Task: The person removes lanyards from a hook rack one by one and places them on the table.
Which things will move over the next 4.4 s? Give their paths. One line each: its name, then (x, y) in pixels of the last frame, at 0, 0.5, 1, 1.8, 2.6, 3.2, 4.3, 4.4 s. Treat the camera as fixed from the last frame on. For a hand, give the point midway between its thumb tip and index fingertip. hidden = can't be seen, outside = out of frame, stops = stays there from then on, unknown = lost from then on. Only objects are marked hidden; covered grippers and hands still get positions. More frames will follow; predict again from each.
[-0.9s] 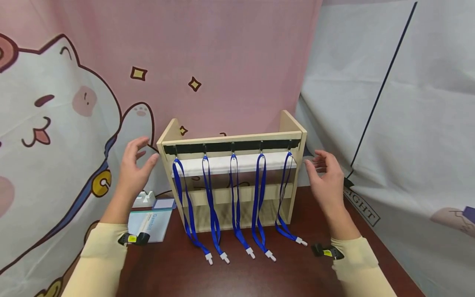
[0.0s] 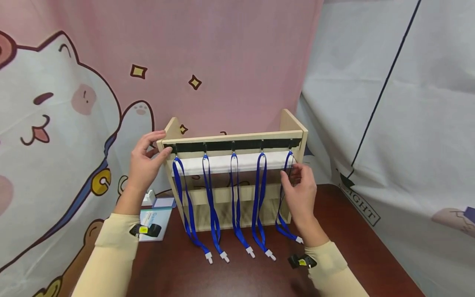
blue lanyard with white clip: (281, 198) (283, 198) (287, 195) (306, 184) (321, 164) (312, 158) (317, 192) (315, 194)
right hand: (293, 170) (295, 169) (299, 165) (318, 147) (330, 127) (323, 127) (319, 164) (317, 167)

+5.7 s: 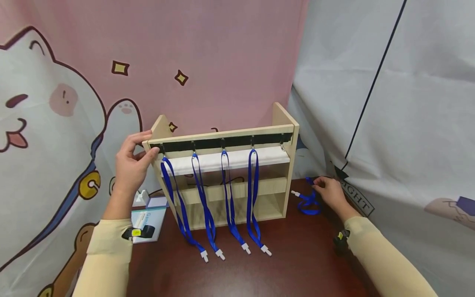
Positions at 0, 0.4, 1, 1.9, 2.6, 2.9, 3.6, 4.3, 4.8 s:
blue lanyard with white clip: (307, 204) (309, 206) (315, 209) (310, 205) (310, 216) stops
right hand: (320, 186) (319, 193) (317, 196) (315, 188) (300, 183) (279, 185) (253, 183) (251, 185) (249, 186)

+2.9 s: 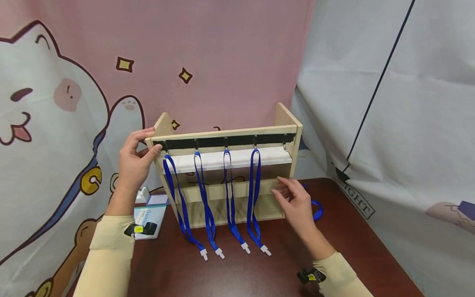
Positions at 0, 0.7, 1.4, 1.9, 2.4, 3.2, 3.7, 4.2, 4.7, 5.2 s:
blue lanyard with white clip: (252, 200) (252, 200) (249, 200) (249, 199) (254, 192) (266, 178) (274, 184) (297, 185) (320, 187) (339, 188)
right hand: (280, 185) (254, 183) (252, 185) (251, 186) (256, 179) (272, 166) (282, 165) (305, 168) (327, 173) (347, 167)

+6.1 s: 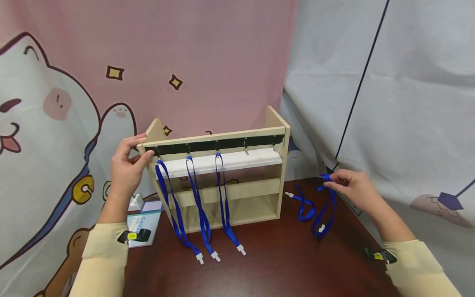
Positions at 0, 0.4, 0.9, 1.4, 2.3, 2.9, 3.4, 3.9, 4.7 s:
blue lanyard with white clip: (330, 206) (332, 217) (334, 229) (328, 236) (324, 238) (323, 237) (317, 239) stops
right hand: (333, 186) (332, 197) (330, 212) (321, 225) (318, 230) (314, 224) (285, 204) (245, 196) (224, 190)

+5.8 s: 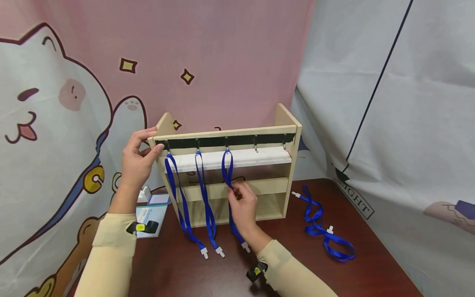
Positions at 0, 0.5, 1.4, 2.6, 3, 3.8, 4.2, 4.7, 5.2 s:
blue lanyard with white clip: (231, 199) (232, 205) (238, 205) (285, 200) (291, 206) (284, 222) (287, 232) (287, 241) (285, 244)
right hand: (234, 189) (236, 184) (244, 176) (291, 173) (299, 179) (295, 199) (297, 212) (296, 222) (290, 226)

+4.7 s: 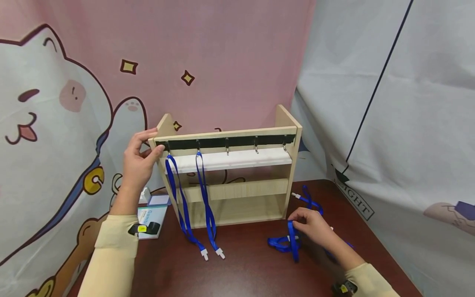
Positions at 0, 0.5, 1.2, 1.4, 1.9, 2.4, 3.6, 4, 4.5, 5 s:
blue lanyard with white clip: (207, 204) (207, 204) (207, 204) (207, 204) (207, 204) (207, 204) (204, 204) (203, 204) (203, 201) (203, 193)
right hand: (296, 222) (290, 227) (288, 228) (288, 225) (271, 214) (234, 195) (205, 195) (205, 195) (205, 192) (205, 180)

